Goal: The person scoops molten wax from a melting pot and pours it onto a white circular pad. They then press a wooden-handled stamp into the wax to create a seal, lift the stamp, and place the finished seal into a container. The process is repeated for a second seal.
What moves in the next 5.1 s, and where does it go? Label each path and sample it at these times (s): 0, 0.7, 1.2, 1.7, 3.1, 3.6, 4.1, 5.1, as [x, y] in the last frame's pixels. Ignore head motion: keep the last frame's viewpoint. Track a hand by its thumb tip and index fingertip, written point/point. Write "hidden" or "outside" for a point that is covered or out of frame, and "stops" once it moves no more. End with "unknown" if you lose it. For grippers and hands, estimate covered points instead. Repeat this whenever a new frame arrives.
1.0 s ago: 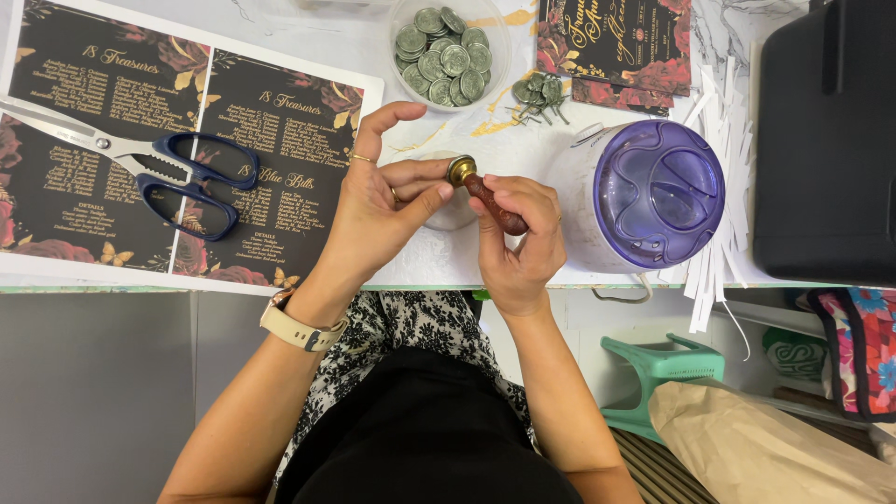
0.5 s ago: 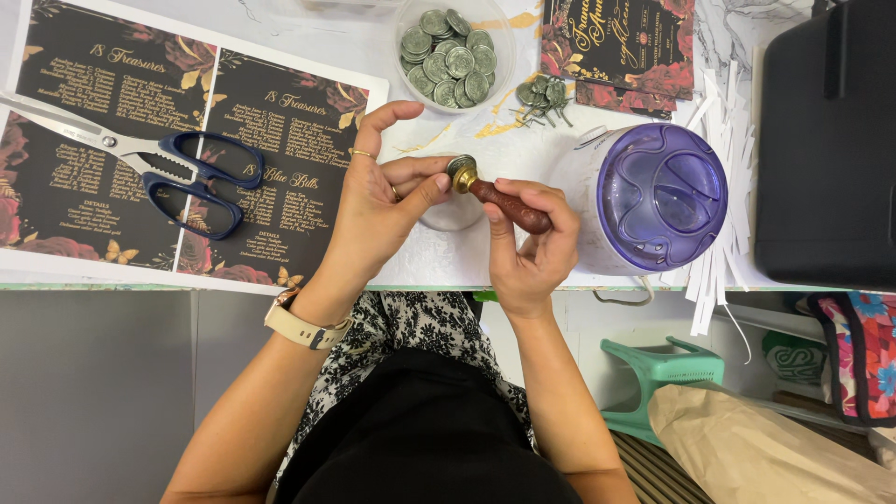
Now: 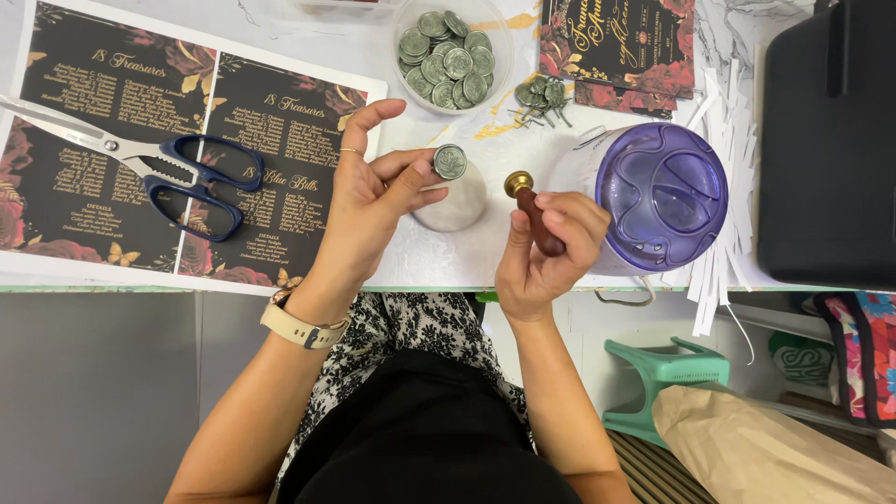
wooden-handled brass stamp: [533, 214] [530, 196] [534, 196] [533, 193] [528, 187] [514, 155] stops
round green wax seal: [449, 161] [454, 186] [447, 179] [448, 179] [440, 178] [440, 178] [440, 178] [437, 187]
left hand: [424, 165]/[396, 109] [445, 194]/[453, 154] [414, 172]/[409, 92] [438, 182]/[427, 99] [420, 186]/[434, 116] [402, 184]/[424, 122] [394, 188]/[416, 118] [421, 206]/[426, 118]
right hand: [524, 208]/[549, 219] [515, 185]/[537, 176] [524, 190]/[548, 177] [524, 190]/[549, 176] [520, 183]/[541, 166] [500, 172]/[539, 125] [446, 206]/[465, 179] [438, 194]/[447, 194]

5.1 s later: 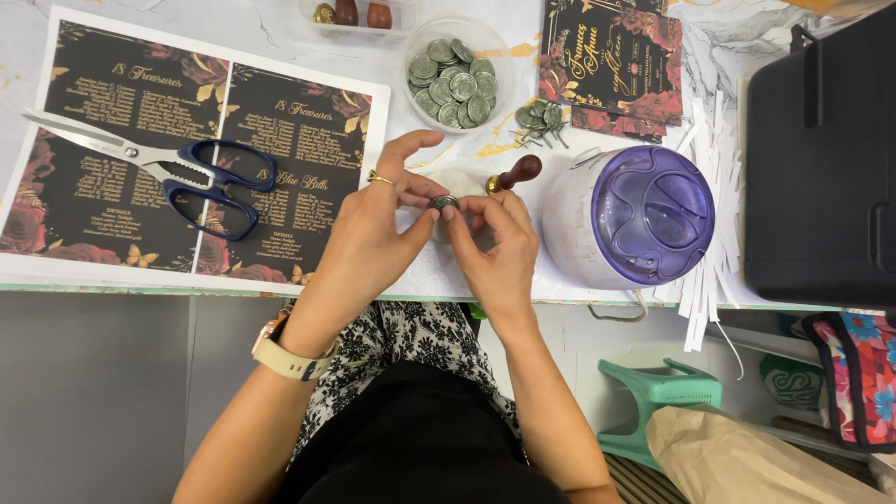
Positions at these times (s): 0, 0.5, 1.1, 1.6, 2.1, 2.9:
round green wax seal: [444, 203] [453, 203] [422, 161] [422, 161] [422, 165] hidden
left hand: [428, 220]/[437, 138] [449, 220]/[439, 131] [391, 153]/[401, 73] [391, 181]/[433, 95] [404, 169]/[438, 86] [417, 64]/outside
right hand: [444, 209]/[452, 210] [453, 210]/[462, 215] [452, 216]/[460, 195] [469, 214]/[467, 202] [613, 214]/[670, 152] [578, 231]/[624, 158]

